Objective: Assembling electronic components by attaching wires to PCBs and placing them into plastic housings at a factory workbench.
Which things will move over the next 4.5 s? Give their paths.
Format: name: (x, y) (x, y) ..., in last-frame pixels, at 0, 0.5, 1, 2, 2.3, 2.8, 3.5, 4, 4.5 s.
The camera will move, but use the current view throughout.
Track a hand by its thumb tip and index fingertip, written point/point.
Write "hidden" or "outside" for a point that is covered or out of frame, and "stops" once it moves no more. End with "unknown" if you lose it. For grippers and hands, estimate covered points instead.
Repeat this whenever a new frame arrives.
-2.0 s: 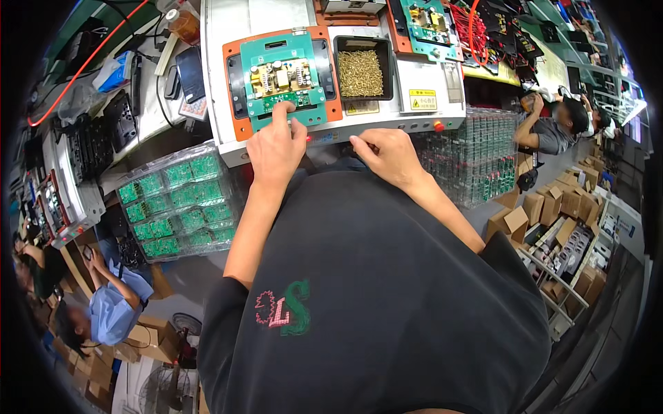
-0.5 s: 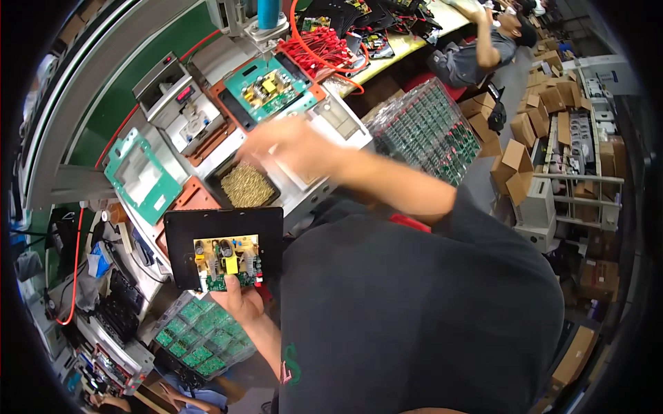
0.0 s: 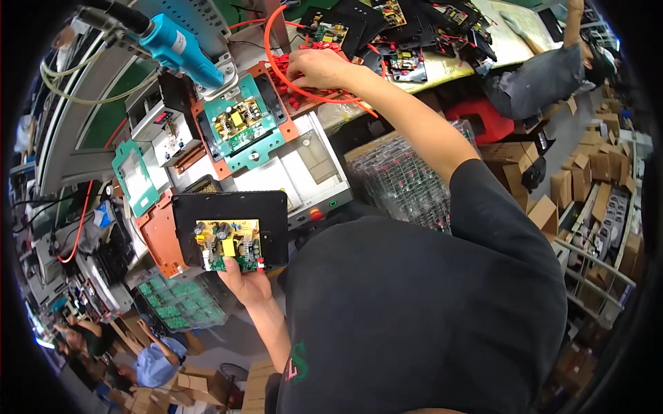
black housing with mounted circuit boards: (230, 232) (241, 190) (239, 185) (253, 176) (250, 168) (258, 158) (252, 162) (283, 132) (440, 15)
short red wire with connector: hidden (339, 21) (293, 173) (315, 163) (307, 159) (321, 153) (311, 149) (326, 137) hidden
left hand: (225, 259)/(214, 236) (233, 220)/(221, 196) (252, 213)/(236, 193) (269, 203)/(245, 181) (274, 198)/(247, 174) (271, 189)/(254, 168) (273, 190)/(251, 167) (287, 158)/(276, 139) (339, 146)/(339, 132)
right hand: (293, 86)/(295, 81) (342, 13)/(339, 11) (303, 176)/(302, 167) (323, 169)/(326, 160) (314, 167)/(316, 160) (330, 159)/(334, 153) (321, 156)/(323, 145) (336, 141)/(336, 129) (457, 31)/(458, 31)

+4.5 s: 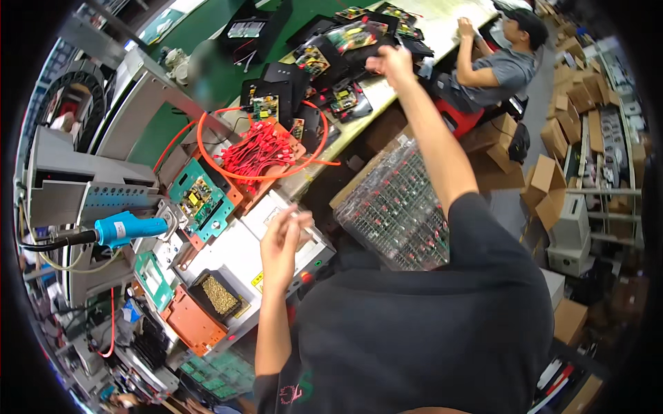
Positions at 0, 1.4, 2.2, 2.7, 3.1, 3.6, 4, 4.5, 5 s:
green fixture lid: (154, 279) (154, 279) (154, 279) (154, 279) (154, 279) (154, 279) (154, 279) (154, 279) (193, 322)
black plastic housing: hidden (156, 317) (189, 323) stops
narrow green circuit board: hidden hidden hidden (448, 197) (265, 318) (196, 336) (202, 332) stops
left hand: (294, 222)/(294, 206) (162, 312)/(157, 319) (205, 337)/(203, 326) (201, 331)/(197, 324) (266, 336)/(253, 331) (194, 340)/(188, 337) (204, 338)/(197, 334) (203, 341)/(195, 337) (193, 342)/(205, 342)
right hand: (379, 49)/(381, 47) (433, 229)/(433, 226) (463, 213)/(461, 208) (451, 200)/(446, 190) (287, 298)/(277, 282) (199, 329)/(198, 320) (212, 327)/(205, 320) (193, 319)/(187, 304) (208, 335)/(195, 325)

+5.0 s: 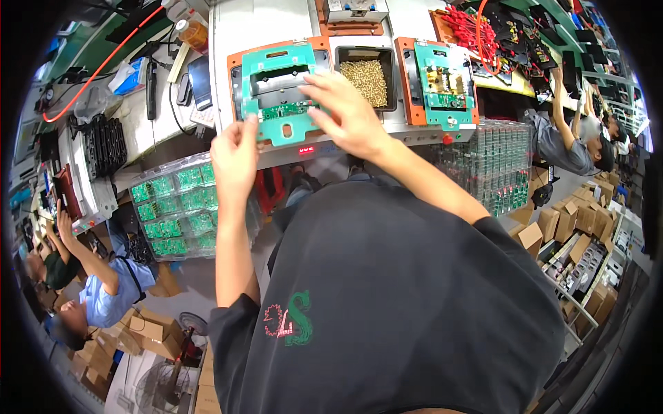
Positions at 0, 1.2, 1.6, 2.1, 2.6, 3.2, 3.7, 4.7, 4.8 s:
green fixture lid: (444, 85) (444, 85) (444, 85) (444, 85) (444, 85) (444, 85) (444, 85) (460, 58) (455, 21)
yellow power board with heatsinks: hidden (138, 189) (203, 130) (284, 86) (279, 82) (279, 86) (318, 12) stops
left hand: (256, 115)/(259, 133) (145, 189)/(140, 187) (200, 111)/(206, 106) (267, 109)/(264, 88) (268, 105)/(264, 90) (268, 102)/(265, 91) (241, 166)/(216, 148) (352, 145)/(335, 120) (382, 137)/(376, 114)
right hand: (310, 115)/(305, 88) (296, 159)/(282, 155) (281, 141)/(259, 117) (303, 99)/(297, 76) (299, 99)/(294, 77) (301, 95)/(296, 75) (401, 140)/(402, 131) (487, 70)/(491, 66) (489, 12)/(493, 5)

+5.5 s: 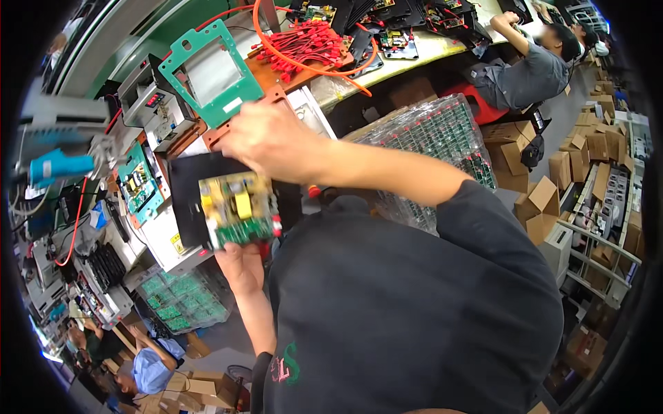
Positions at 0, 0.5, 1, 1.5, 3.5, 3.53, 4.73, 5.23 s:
black housing with mounted circuit boards: (234, 200) (247, 210) (233, 190) (228, 188) (345, 91) (358, 85) hidden hidden
short red wire with connector: hidden hidden hidden (268, 154) (389, 84) (398, 78) hidden hidden
left hand: (225, 243)/(219, 210) (231, 247)/(221, 222) (233, 230)/(216, 206) (248, 221)/(219, 211) (339, 105)/(329, 92) (347, 104)/(335, 89) (206, 231)/(202, 217) (103, 263)/(99, 267)
right hand: (241, 155)/(245, 150) (265, 42)/(265, 33) outside (282, 158)/(279, 150) (396, 110)/(375, 96) (409, 101)/(390, 91) (445, 73)/(441, 66) (264, 182)/(256, 183)

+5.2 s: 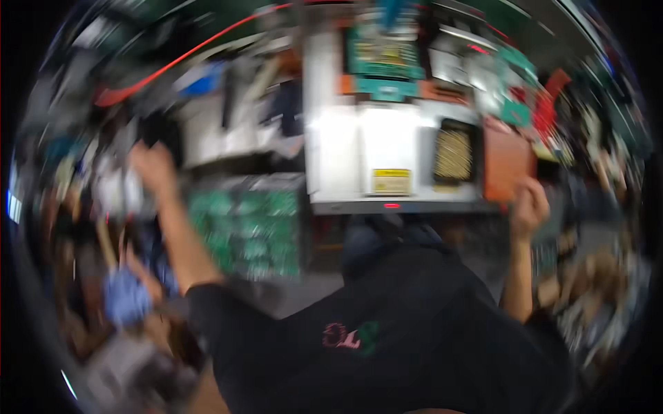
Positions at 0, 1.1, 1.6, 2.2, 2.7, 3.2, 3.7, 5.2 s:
green fixture lid: (517, 83) (517, 83) (517, 83) (517, 83) (517, 83) (515, 91) (516, 163) (513, 162)
black plastic housing: hidden (519, 172) (506, 155) (518, 159) stops
narrow green circuit board: hidden hidden (552, 252) (551, 211) (515, 173) (516, 180) stops
left hand: (162, 136)/(152, 137) (478, 187)/(487, 186) (486, 171)/(484, 163) (526, 224)/(543, 208) (494, 175)/(499, 162) (496, 175)/(502, 158) (490, 149)/(482, 163) (234, 239)/(219, 231)
right hand: (528, 190)/(523, 187) (549, 219)/(546, 213) (552, 251)/(551, 248) (564, 214)/(561, 208) (513, 176)/(512, 164) (531, 112)/(523, 111) (531, 162)/(528, 145) (399, 255)/(388, 254)

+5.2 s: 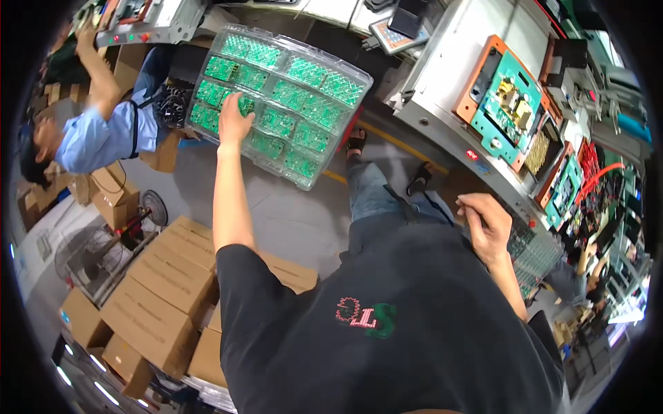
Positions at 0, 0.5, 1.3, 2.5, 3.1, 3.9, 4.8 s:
green fixture lid: (508, 106) (508, 106) (508, 106) (508, 106) (508, 106) (535, 36) (558, 64)
black plastic housing: hidden hidden hidden hidden hidden (485, 95) (468, 117)
narrow green circuit board: (499, 119) (499, 119) (499, 119) (499, 119) (499, 119) (499, 119) (473, 154)
yellow power board with heatsinks: (514, 105) (514, 105) (514, 105) (514, 105) (514, 105) (514, 105) (494, 134)
yellow power board with heatsinks: (242, 106) (224, 92) (559, 186) (585, 152) stops
left hand: (249, 111)/(237, 95) (208, 91)/(205, 82) (551, 187)/(563, 176) (515, 156)/(518, 147) (490, 134)/(498, 121) (555, 44)/(558, 31) (493, 138)/(496, 118)
right hand: (468, 207)/(463, 199) (486, 218)/(491, 208) (558, 196)/(568, 189) (501, 198)/(493, 206) (504, 204)/(498, 216) (503, 80)/(502, 73) (585, 198)/(586, 196)

